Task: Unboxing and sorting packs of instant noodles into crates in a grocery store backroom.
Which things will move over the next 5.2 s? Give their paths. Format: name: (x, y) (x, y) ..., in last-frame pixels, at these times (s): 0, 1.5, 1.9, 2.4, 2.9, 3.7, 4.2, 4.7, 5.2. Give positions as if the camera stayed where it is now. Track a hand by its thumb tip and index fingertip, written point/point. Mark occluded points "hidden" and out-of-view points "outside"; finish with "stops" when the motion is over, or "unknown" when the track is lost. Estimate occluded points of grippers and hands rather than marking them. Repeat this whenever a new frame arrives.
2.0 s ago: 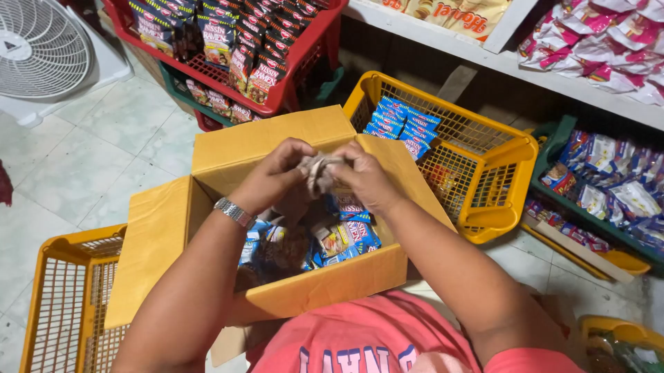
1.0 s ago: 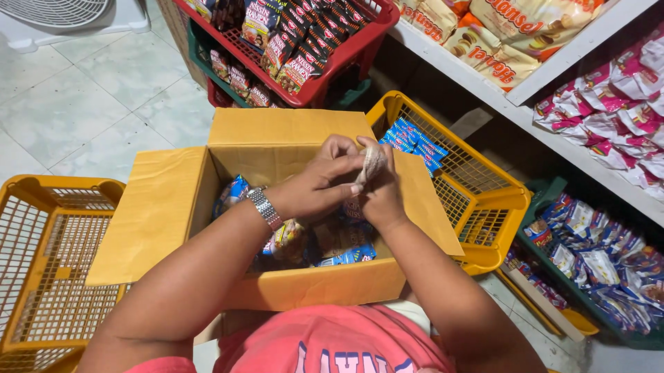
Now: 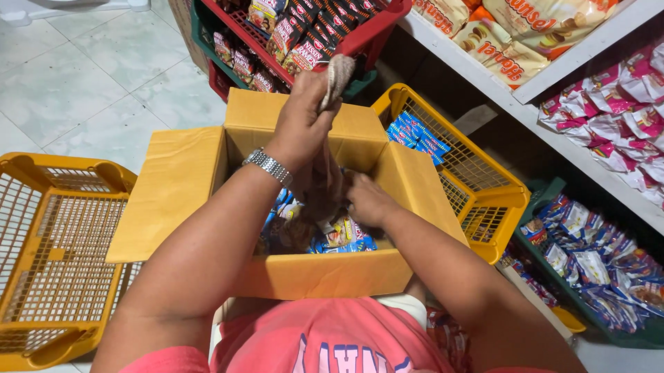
beige wiping cloth: (329, 140) (330, 171) (321, 163) (359, 134) (335, 173) (338, 178) (328, 172) (335, 165) (367, 134)
blue Nissin Ramen pack: hidden (369, 169) (361, 163) (372, 155) (409, 137) (417, 192) (426, 177) (416, 174) hidden
left hand: (337, 103)/(341, 68) (353, 155)/(353, 138) (342, 130)/(343, 128) (362, 145)/(367, 123) (361, 199)/(374, 193) (349, 227)/(352, 218) (346, 225)/(346, 216) (348, 209)/(355, 196) (368, 126)/(370, 120)
right hand: (351, 208)/(337, 194) (399, 139)/(399, 146) (355, 176)/(355, 151) (381, 142)/(370, 136) (435, 138)/(416, 125) (424, 194)/(429, 190) (429, 177)/(450, 177) (427, 174)/(438, 170) (444, 22)/(456, 7)

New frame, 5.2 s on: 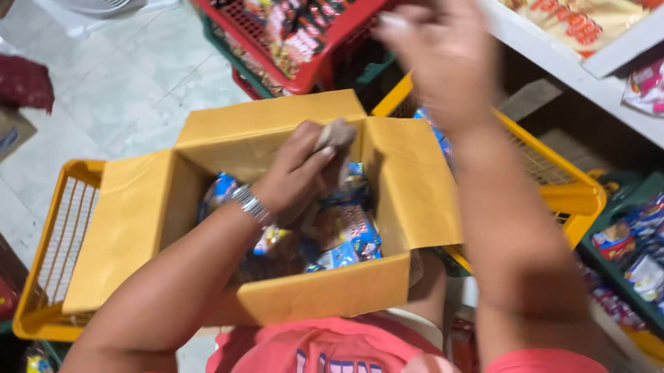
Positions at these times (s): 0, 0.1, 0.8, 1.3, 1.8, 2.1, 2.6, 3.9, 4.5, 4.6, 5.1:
beige wiping cloth: (330, 161) (311, 162) (227, 168) (229, 174) (205, 151) (244, 168) (254, 191) (249, 190) (255, 187) (255, 187) (251, 175)
blue Nissin Ramen pack: hidden hidden hidden hidden (280, 181) (317, 142) (328, 132) (291, 171) (305, 172) (306, 171) (301, 161)
left hand: (329, 152)/(334, 143) (312, 150)/(319, 138) (217, 121)/(208, 98) (221, 123)/(217, 101) (189, 102)/(186, 79) (244, 120)/(250, 104) (271, 168)/(266, 121) (276, 142)/(282, 122) (280, 150)/(286, 132) (283, 145)/(285, 130) (260, 120)/(256, 102)
right hand: (393, 24)/(410, 0) (291, 36)/(307, 18) (211, 253)/(206, 231) (256, 238)/(243, 232) (310, 143)/(305, 140) (361, 110)/(349, 102) (363, 96)/(344, 111) (296, 148)/(291, 125) (316, 147)/(313, 131) (317, 146)/(315, 134) (323, 131)/(326, 121)

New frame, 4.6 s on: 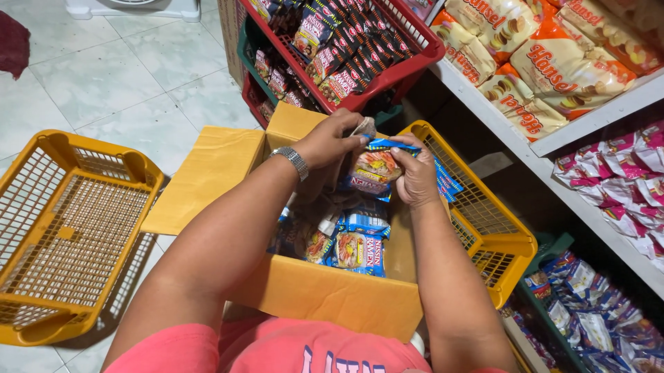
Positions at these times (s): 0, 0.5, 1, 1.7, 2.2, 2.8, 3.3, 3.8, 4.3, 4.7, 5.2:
beige wiping cloth: (328, 173) (329, 162) (335, 188) (330, 171) (317, 170) (324, 186) (323, 180) (323, 176) (355, 186) (351, 187) (339, 189)
blue Nissin Ramen pack: (377, 168) (373, 160) (375, 174) (379, 136) (386, 150) (367, 163) (372, 158) (371, 152) (390, 140) stops
left hand: (366, 144)/(367, 134) (355, 121)/(355, 107) (364, 164)/(370, 146) (352, 129)/(355, 121) (341, 126)/(340, 118) (357, 144)/(362, 131) (354, 131)/(354, 123) (348, 120)/(352, 117) (390, 148)/(401, 132) (381, 162)/(386, 138) (363, 130)/(372, 109)
right hand: (393, 151)/(395, 142) (396, 142)/(399, 135) (375, 152)/(376, 153) (412, 139)/(405, 133) (429, 133)/(423, 144) (373, 165)/(377, 158) (398, 140)/(399, 140) (367, 163)/(366, 141) (401, 142)/(377, 134) (403, 141)/(380, 127) (417, 138)/(389, 121)

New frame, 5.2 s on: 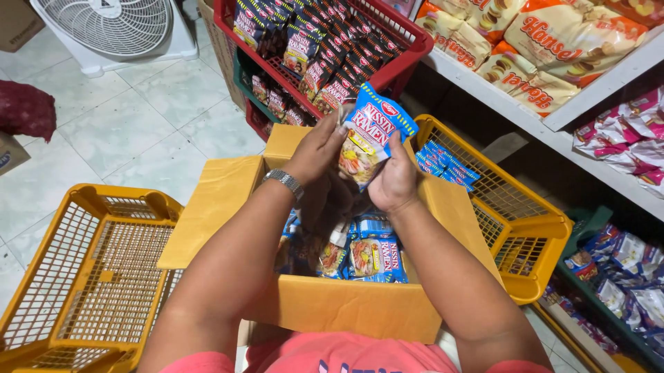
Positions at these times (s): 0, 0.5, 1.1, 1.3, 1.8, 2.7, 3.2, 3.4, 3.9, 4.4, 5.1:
beige wiping cloth: (332, 192) (325, 181) (325, 178) (325, 177) (329, 170) (340, 184) (359, 200) (359, 199) (341, 189) (346, 183) (350, 187)
blue Nissin Ramen pack: (372, 137) (365, 127) (362, 120) (364, 120) (400, 128) (384, 129) (425, 97) (539, 100) (441, 209) (425, 209) (436, 202)
left hand: (344, 130)/(351, 107) (329, 122)/(332, 111) (327, 110)/(324, 97) (327, 112)/(324, 97) (329, 116)/(329, 99) (346, 128)/(347, 112) (370, 170)/(372, 158) (383, 220)/(387, 210) (362, 228)/(362, 222) (364, 220)/(363, 215) (365, 190)/(365, 186)
right hand: (400, 129)/(370, 117) (349, 158)/(350, 142) (350, 172)/(349, 139) (354, 170)/(352, 145) (407, 125)/(389, 117) (405, 123)/(380, 111) (433, 114)/(434, 106) (525, 123)/(520, 112) (437, 219)/(441, 212) (421, 219)/(427, 213) (463, 201)/(468, 197)

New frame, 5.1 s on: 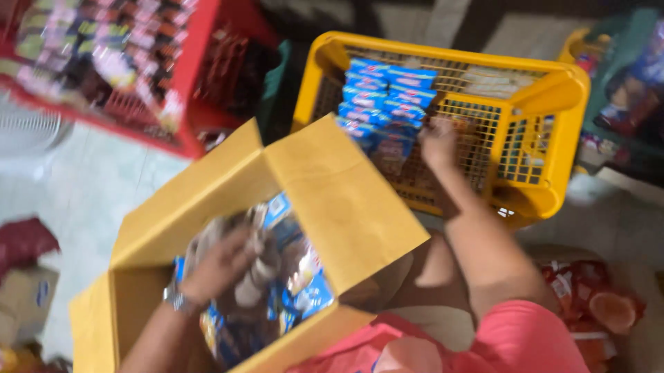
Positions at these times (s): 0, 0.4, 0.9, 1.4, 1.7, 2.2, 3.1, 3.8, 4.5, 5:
beige wiping cloth: (239, 259) (204, 288) (137, 316) (123, 327) (116, 326) (142, 312) (182, 295) (183, 294) (172, 312) (177, 299)
blue Nissin Ramen pack: hidden hidden hidden hidden hidden (149, 310) (160, 233) (179, 222) (219, 263) (211, 254)
left hand: (257, 251)/(263, 236) (194, 252)/(202, 231) (77, 278)/(78, 261) (76, 294)/(74, 274) (66, 296)/(64, 274) (59, 270)/(68, 251) (132, 244)/(143, 221) (127, 241)/(138, 227) (141, 271)/(156, 255) (160, 268)/(151, 242)
right hand: (422, 129)/(426, 121) (85, 173)/(69, 150) (215, 361)/(209, 357) (210, 345)/(182, 341) (222, 318)/(211, 314) (113, 275)/(110, 266) (170, 208)/(162, 197) (201, 182)/(204, 179) (194, 254)/(197, 240) (187, 224)/(187, 226)

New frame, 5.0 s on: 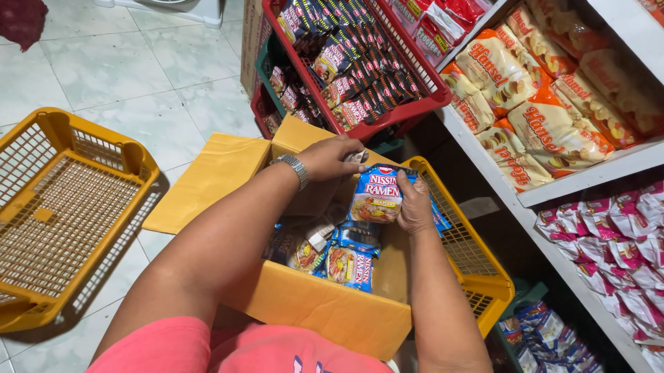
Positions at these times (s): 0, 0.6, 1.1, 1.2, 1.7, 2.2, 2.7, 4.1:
beige wiping cloth: (327, 192) (318, 189) (335, 183) (327, 181) (344, 192) (335, 237) (326, 232) (353, 204)
blue Nissin Ramen pack: (381, 194) (363, 186) (376, 176) (375, 167) (399, 165) (489, 200) (441, 281) hidden
left hand: (362, 172)/(362, 155) (361, 152)/(358, 146) (370, 136)/(375, 132) (393, 165)/(400, 162) (368, 161)/(375, 147) (355, 239)/(361, 231) (340, 237)/(340, 227) (366, 180)/(366, 172)
right hand: (400, 172)/(394, 171) (358, 198)/(356, 177) (389, 169)/(369, 166) (390, 168)/(367, 163) (422, 164)/(403, 150) (488, 206)/(483, 190) (436, 285)/(444, 282) (479, 257)/(486, 259)

